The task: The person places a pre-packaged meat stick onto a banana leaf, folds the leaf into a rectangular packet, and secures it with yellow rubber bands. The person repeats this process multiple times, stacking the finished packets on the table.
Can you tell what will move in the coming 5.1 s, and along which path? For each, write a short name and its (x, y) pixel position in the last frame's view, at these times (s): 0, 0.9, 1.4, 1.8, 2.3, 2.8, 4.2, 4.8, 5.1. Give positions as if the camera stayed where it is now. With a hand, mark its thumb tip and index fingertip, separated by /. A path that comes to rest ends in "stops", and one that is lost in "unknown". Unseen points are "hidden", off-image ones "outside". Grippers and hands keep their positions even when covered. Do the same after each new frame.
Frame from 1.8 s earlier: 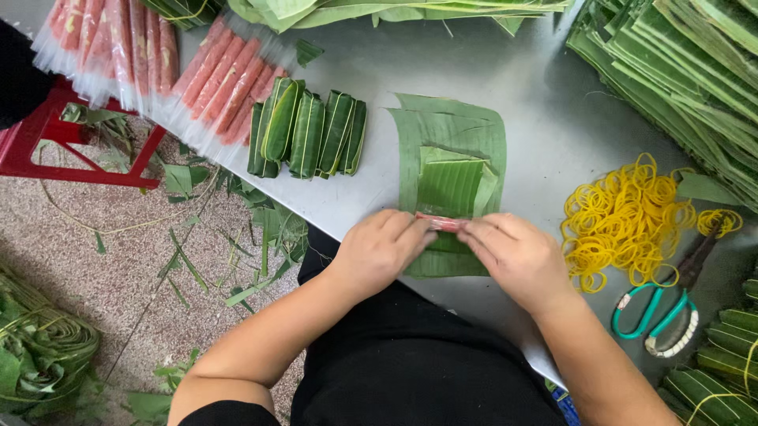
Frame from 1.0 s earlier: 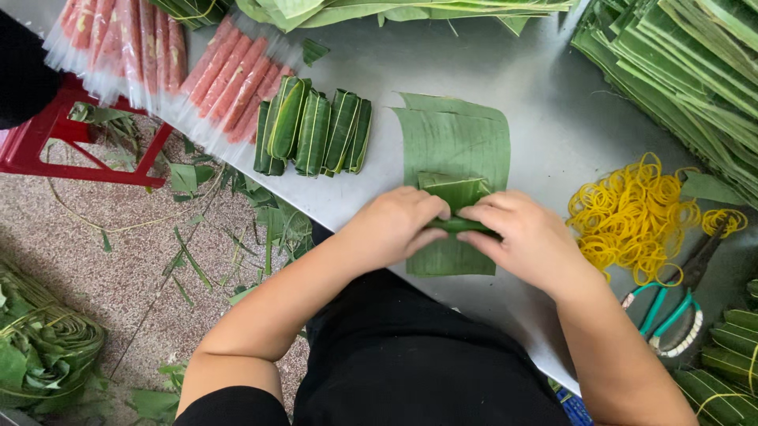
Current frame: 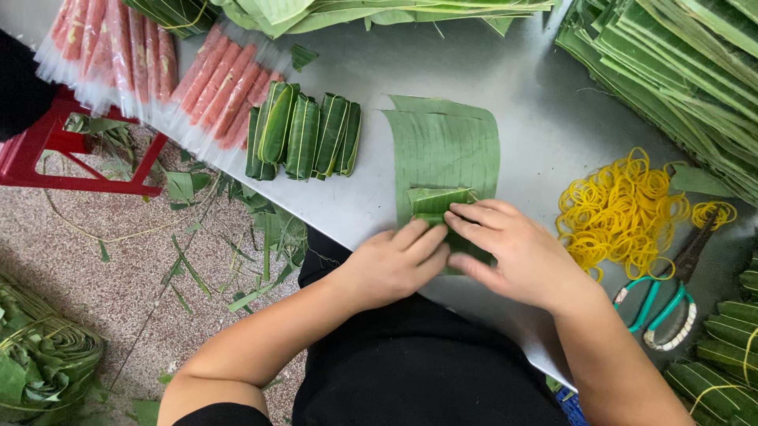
small folded banana leaf piece: (438, 205) (447, 235) hidden hidden hidden hidden hidden hidden hidden
banana leaf packet wrapper: (445, 189) (445, 190) (448, 188) (446, 176) (438, 224) (426, 233) (454, 261) (439, 253) (453, 253)
left hand: (427, 265)/(439, 244) (436, 252)/(440, 229) (437, 238)/(445, 219) (433, 209)/(436, 161) (442, 245)/(451, 199) (433, 240)/(439, 205) (440, 273)/(457, 230) (438, 276)/(437, 206) (437, 299)/(462, 217)
right hand: (456, 262)/(450, 219) (454, 252)/(453, 224) (461, 236)/(456, 209) (463, 208)/(457, 175) (473, 220)/(452, 186) (433, 293)/(422, 228) (444, 261)/(436, 246) (432, 279)/(433, 240) (467, 230)/(455, 216)

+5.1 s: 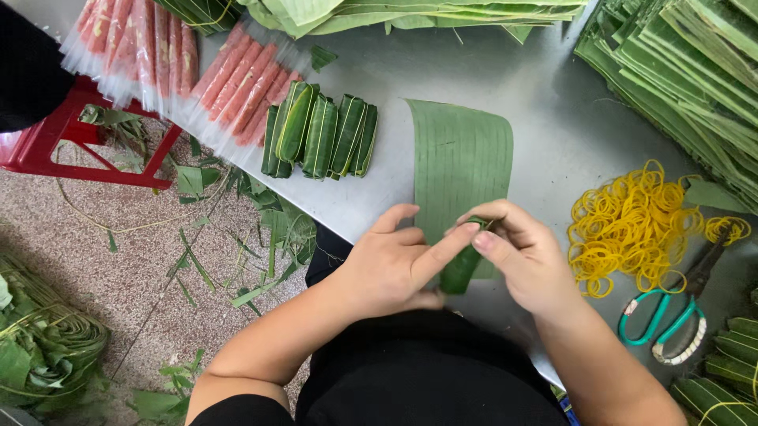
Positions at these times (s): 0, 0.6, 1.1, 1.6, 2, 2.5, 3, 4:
banana leaf packet wrapper: (462, 258) (476, 270) (446, 256) (460, 266) (455, 280) (452, 230) (427, 220) (438, 282)
yellow rubber band: hidden hidden hidden (624, 189) (493, 242) (441, 231) (436, 236) (452, 284)
left hand: (444, 303)/(474, 223) (473, 295)/(470, 226) (443, 314)/(437, 205) (447, 323)/(457, 213) (437, 337)/(471, 220) (441, 279)/(447, 185) (449, 266)/(404, 166) (424, 340)/(456, 228)
right hand: (477, 236)/(465, 221) (482, 235)/(471, 228) (610, 199)/(617, 204) (629, 203)/(639, 201) (519, 230)/(508, 236) (458, 289)/(451, 279) (576, 304)/(484, 288) (482, 243)/(454, 252)

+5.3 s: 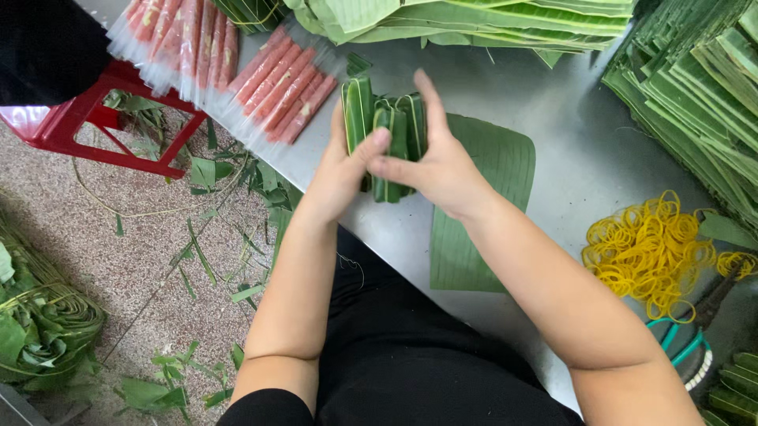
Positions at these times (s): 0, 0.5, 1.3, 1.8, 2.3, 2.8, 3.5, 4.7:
bunch of banana leaf packets: (384, 134) (432, 195) (436, 213) (435, 226) (435, 229) (436, 227) (439, 224) (352, 273)
left hand: (384, 129)/(362, 85) (434, 280)/(380, 142) (438, 280)/(391, 171) (440, 294)/(409, 174) (445, 296)/(398, 180) (445, 292)/(408, 183) (434, 296)/(410, 171) (378, 294)/(313, 242)
right hand: (373, 166)/(417, 74) (438, 276)/(466, 131) (443, 287)/(451, 155) (425, 295)/(470, 173) (426, 296)/(469, 180) (428, 283)/(446, 189) (425, 288)/(486, 166) (379, 284)/(334, 204)

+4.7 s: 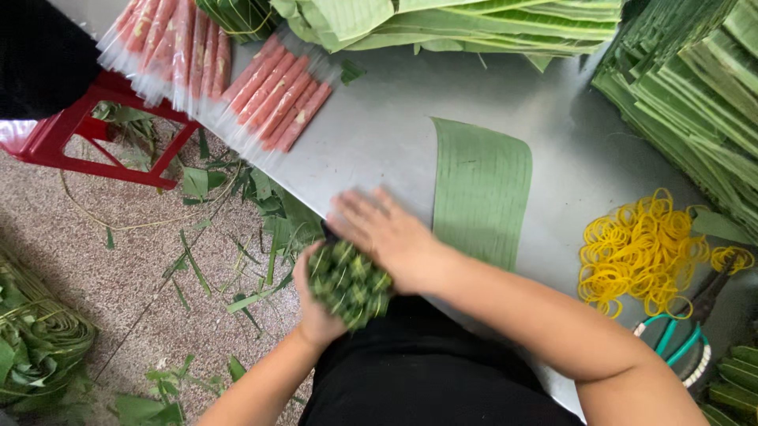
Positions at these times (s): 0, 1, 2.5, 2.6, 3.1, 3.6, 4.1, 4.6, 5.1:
bunch of banana leaf packets: (348, 282) (361, 270) (357, 273) (351, 270) (349, 271) (372, 245) (413, 220) (404, 200) outside
yellow rubber band: hidden hidden (336, 264) (326, 259) (368, 239) hidden hidden hidden hidden
left hand: (375, 301)/(309, 251) (389, 299)/(316, 242) (389, 294)/(320, 246) (386, 291)/(311, 246) (387, 296)/(309, 263) (412, 300)/(305, 232) (419, 263)/(399, 185) (408, 235)/(372, 174) outside
right hand: (376, 291)/(329, 213) (674, 236)/(684, 236) (353, 246)/(347, 241) (333, 234)/(327, 229) (369, 224)/(363, 219) (427, 216)/(394, 201) (412, 264)/(435, 173) (431, 250)/(460, 160) (443, 222)/(442, 191)

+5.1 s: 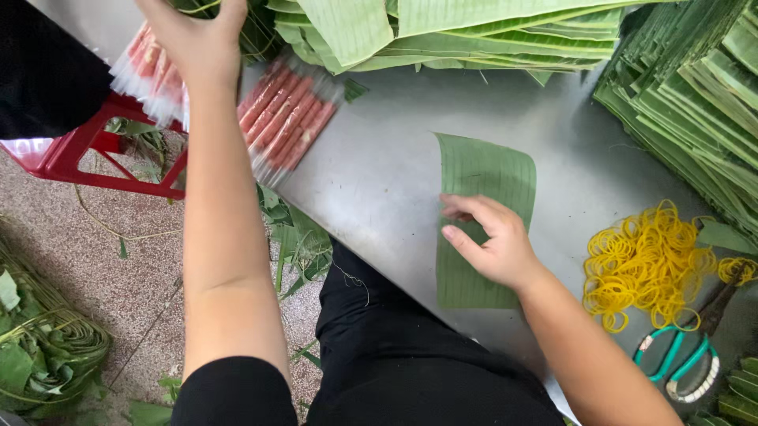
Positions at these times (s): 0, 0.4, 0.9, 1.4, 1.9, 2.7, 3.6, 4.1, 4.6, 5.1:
large glossy banana leaf: hidden hidden hidden hidden hidden (356, 244) (237, 119) (374, 210) (596, 35) (460, 63)
folded banana leaf sheet: hidden hidden hidden hidden hidden (571, 154) (586, 172) (584, 161) (508, 182) (527, 182)
left hand: (232, 0)/outside outside unknown
right hand: (447, 231)/(446, 201) (504, 145)/(495, 120) (564, 28)/(547, 35) (570, 121)/(563, 82) (579, 172)/(562, 136) (554, 229)/(585, 168) (628, 204)/(596, 166) (578, 215)/(569, 172) (553, 212)/(556, 179) (557, 216)/(555, 187)

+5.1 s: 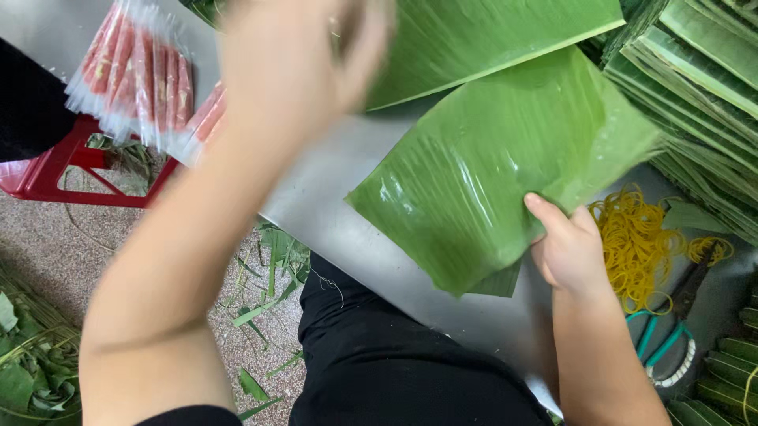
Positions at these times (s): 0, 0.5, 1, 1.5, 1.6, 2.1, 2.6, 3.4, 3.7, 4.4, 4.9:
folded banana leaf sheet: (503, 166) (541, 144) (532, 149) (525, 155) (510, 156) (627, 155) (482, 174) (703, 224) (415, 234) (448, 211) (446, 170)
torn banana leaf piece: hidden hidden hidden hidden hidden (370, 144) (428, 208) (476, 216) (478, 189) (478, 189) hidden
left hand: (410, 76)/(363, 101) (405, 202)/(409, 215) (155, 348)/(159, 352) (411, 202)/(431, 184) (414, 199)/(430, 184) (359, 153)/(372, 142) (418, 194)/(428, 179) (455, 223)/(427, 170) (414, 250)/(445, 220) (407, 242)/(395, 191) (420, 195)/(425, 178)
right hand: (535, 198)/(533, 169) (554, 191)/(556, 153) (552, 183)/(553, 151) (528, 195)/(512, 172) (521, 199)/(499, 180) (541, 238)/(516, 235) (538, 206)/(522, 210) (722, 241)/(682, 234) (442, 274)/(434, 272) (484, 204)/(507, 158) (460, 210)/(486, 166)

